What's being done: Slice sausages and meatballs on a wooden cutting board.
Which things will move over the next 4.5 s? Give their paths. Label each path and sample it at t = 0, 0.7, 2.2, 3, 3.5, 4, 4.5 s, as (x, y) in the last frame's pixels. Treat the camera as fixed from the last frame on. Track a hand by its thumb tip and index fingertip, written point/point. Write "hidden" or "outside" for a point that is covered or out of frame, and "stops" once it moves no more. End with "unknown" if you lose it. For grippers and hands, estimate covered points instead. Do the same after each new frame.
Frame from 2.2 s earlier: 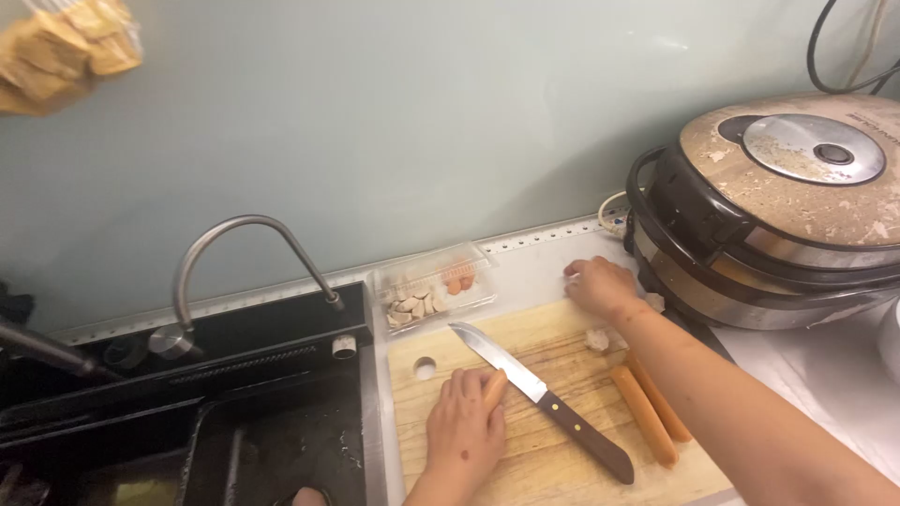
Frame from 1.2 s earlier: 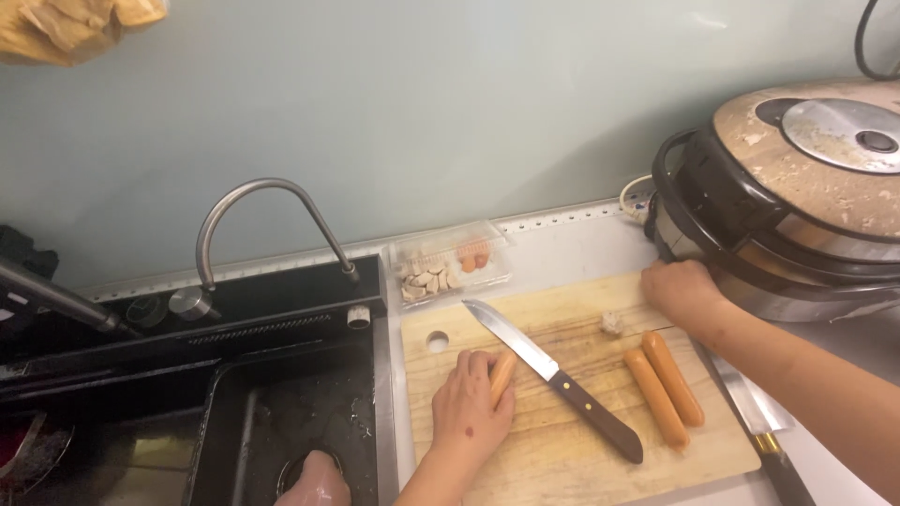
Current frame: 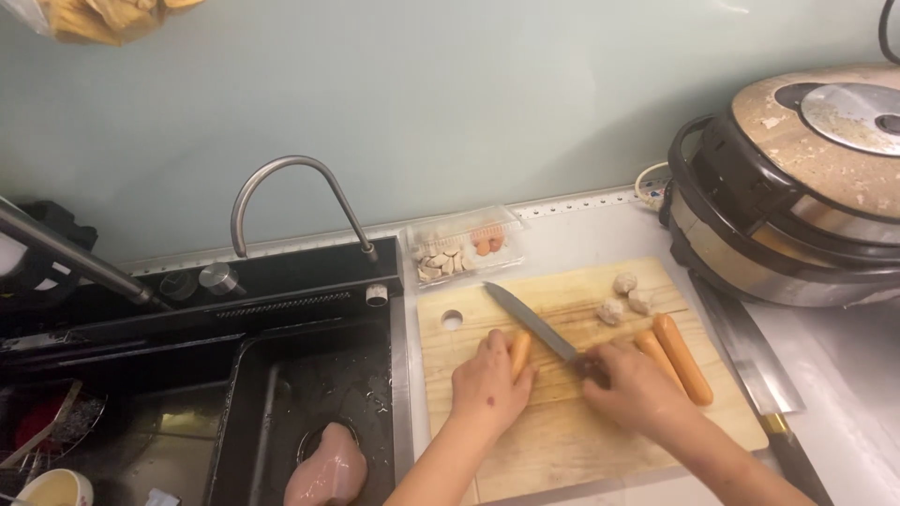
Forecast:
knife with brown wooden handle: (565, 351) (570, 383) (578, 366) (611, 357) (574, 362) (568, 381) (550, 364)
orange sausage: (517, 354) (536, 371) (486, 414) (486, 414) (515, 415) (556, 367) (548, 361)
left hand: (528, 367)/(506, 346) (510, 373)/(509, 352) (485, 337)/(490, 330) (534, 332)/(548, 318) (506, 366)/(495, 336) (529, 333)/(516, 335) (526, 332)/(516, 336)
right hand: (586, 381)/(588, 355) (593, 416)/(601, 411) (588, 386)/(600, 406) (611, 375)/(621, 394) (576, 386)/(582, 399) (576, 406)/(596, 407) (554, 390)/(572, 392)

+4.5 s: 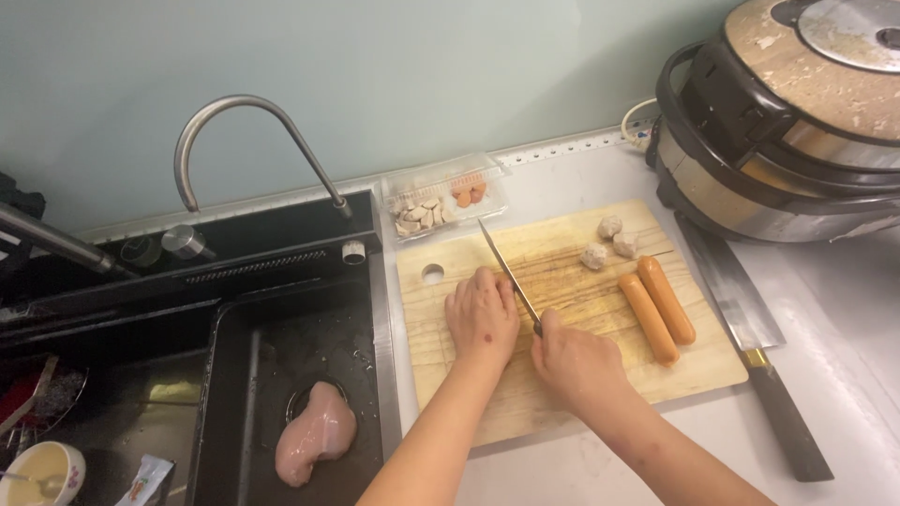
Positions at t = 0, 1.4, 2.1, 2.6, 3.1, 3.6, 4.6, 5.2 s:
knife with brown wooden handle: (532, 313) (565, 346) (543, 333) (553, 334) (529, 317) (562, 336) (557, 338) (529, 319)
orange sausage: (498, 281) (500, 301) (501, 299) (501, 298) (490, 297) hidden hidden (515, 321)
right hand: (536, 339)/(554, 339) (571, 372)/(592, 372) (550, 358)/(569, 357) (562, 357)/(583, 358) (538, 339)/(558, 339) (567, 356)/(589, 358) (564, 362)/(587, 362) (535, 341)/(554, 343)

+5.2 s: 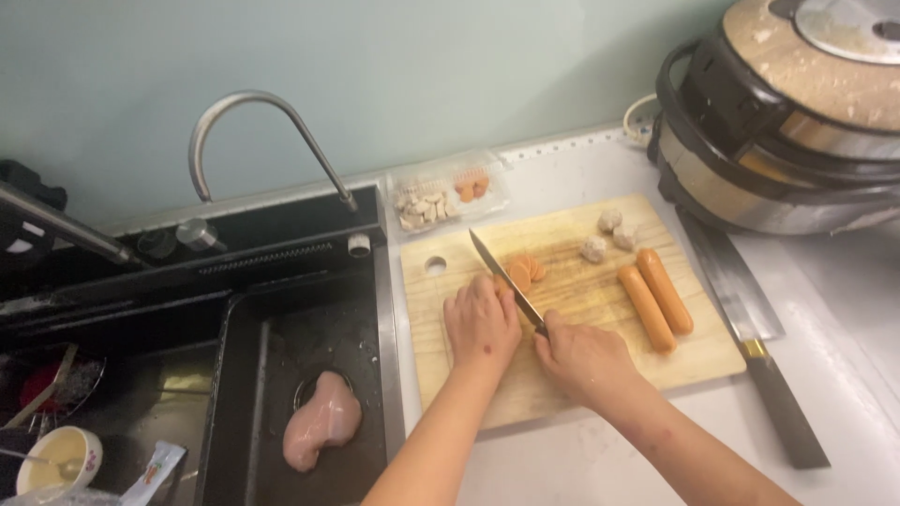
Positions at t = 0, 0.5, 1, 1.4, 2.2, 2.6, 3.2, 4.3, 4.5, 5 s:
knife with brown wooden handle: (532, 315) (561, 337) (535, 320) (569, 349) (545, 340) (559, 342) (550, 346) (562, 365) (560, 350) (541, 330)
right hand: (537, 336)/(555, 339) (568, 359)/(589, 363) (541, 339)/(561, 340) (578, 372)/(596, 372) (551, 362)/(571, 361) (565, 364)/(589, 370) (555, 369)/(575, 369) (571, 387)/(589, 387) (566, 370)/(588, 375) (545, 349)/(567, 354)

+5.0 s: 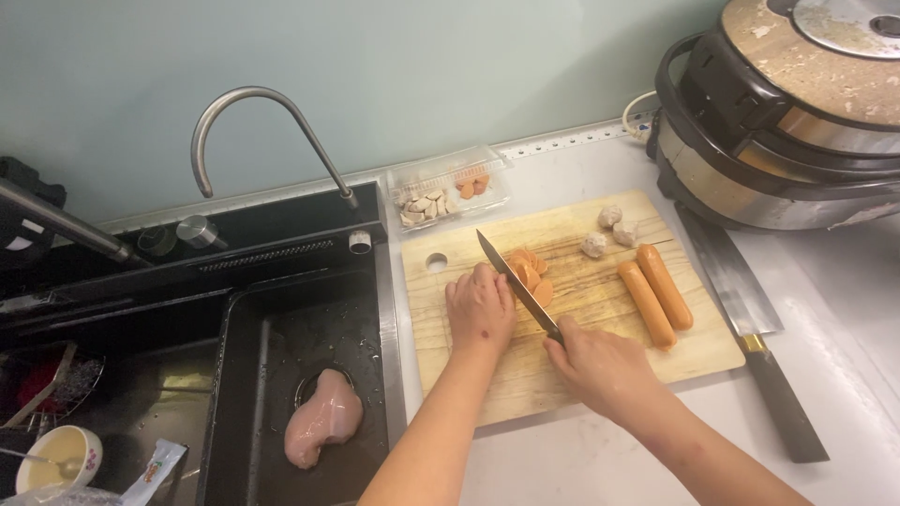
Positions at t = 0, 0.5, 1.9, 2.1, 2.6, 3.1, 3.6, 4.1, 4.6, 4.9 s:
knife with brown wooden handle: (544, 322) (565, 348) (552, 332) (529, 314) (561, 339) (528, 317) (567, 346) (562, 341) (537, 326) (561, 365)
left hand: (503, 277)/(496, 282) (503, 276)/(495, 282) (500, 276)/(495, 283) (501, 277)/(494, 283) (500, 277)/(494, 283) (499, 277)/(493, 282) (505, 281)/(496, 286) (511, 296)/(501, 300) stops
right hand: (549, 340)/(571, 346) (571, 368)/(593, 371) (556, 352)/(580, 357) (535, 332)/(557, 339) (565, 361)/(589, 370) (537, 337)/(557, 341) (576, 373)/(600, 380) (571, 363)/(594, 367) (547, 348)/(568, 350) (574, 392)/(594, 385)

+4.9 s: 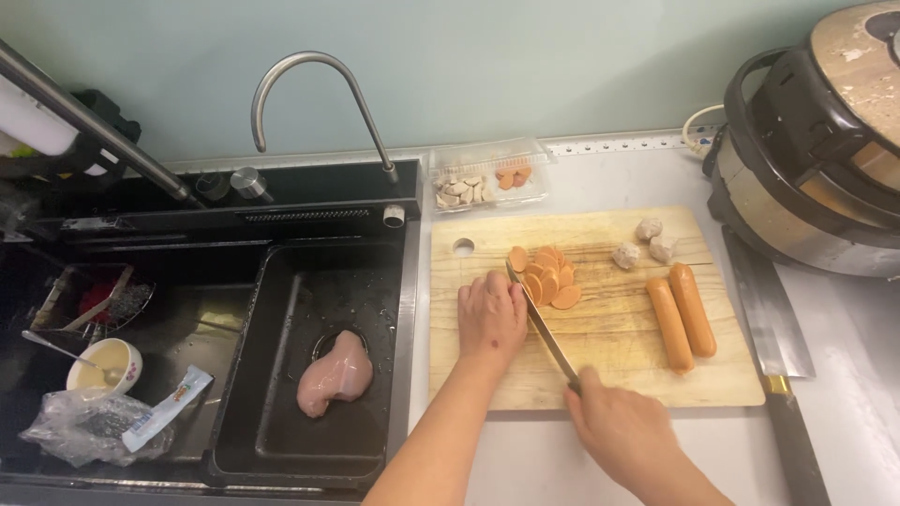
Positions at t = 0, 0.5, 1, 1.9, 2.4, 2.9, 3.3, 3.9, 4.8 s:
knife with brown wooden handle: (564, 365) (566, 346) (549, 349) (538, 330) (557, 362) (562, 353) (570, 353) (567, 350) (564, 374)
left hand: (518, 287)/(508, 291) (514, 288)/(506, 293) (513, 284)/(505, 289) (511, 284)/(503, 291) (518, 311)/(502, 305) (517, 308)/(505, 310) stops
right hand: (572, 394)/(594, 391) (568, 370)/(595, 379) (550, 376)/(573, 377) (542, 356)/(566, 361) (565, 388)/(587, 384) (564, 377)/(590, 384) (573, 377)/(599, 384) (569, 374)/(596, 384) (570, 401)/(593, 401)

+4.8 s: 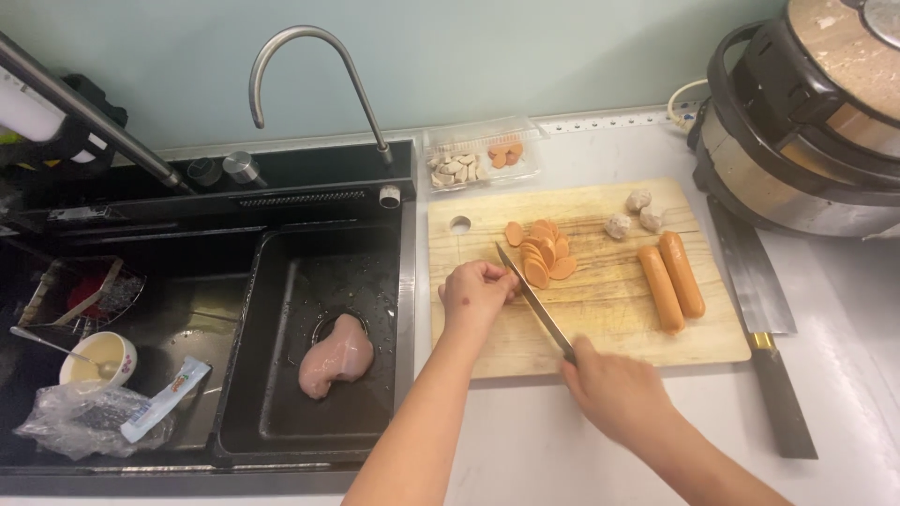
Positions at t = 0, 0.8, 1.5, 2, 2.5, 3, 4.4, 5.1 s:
knife with brown wooden handle: (561, 342) (544, 316) (559, 327) (537, 313) (581, 318) (583, 290) (583, 234) (612, 283)
pile of sausage slices: (541, 253) (541, 253) (541, 253) (541, 253) (541, 253) (541, 253) (546, 248) (519, 154)
left hand: (514, 278)/(508, 281) (515, 280)/(509, 286) (511, 279)/(506, 285) (511, 280)/(506, 288) (510, 282)/(503, 272) (537, 252)/(519, 253) (554, 240)/(546, 238) (514, 139)/(518, 150)
right hand: (567, 366)/(589, 365) (548, 334)/(572, 342) (565, 346)/(590, 353) (541, 333)/(563, 338) (590, 340)/(611, 339) (602, 318)/(611, 290) (557, 272)/(565, 236) (516, 159)/(513, 159)

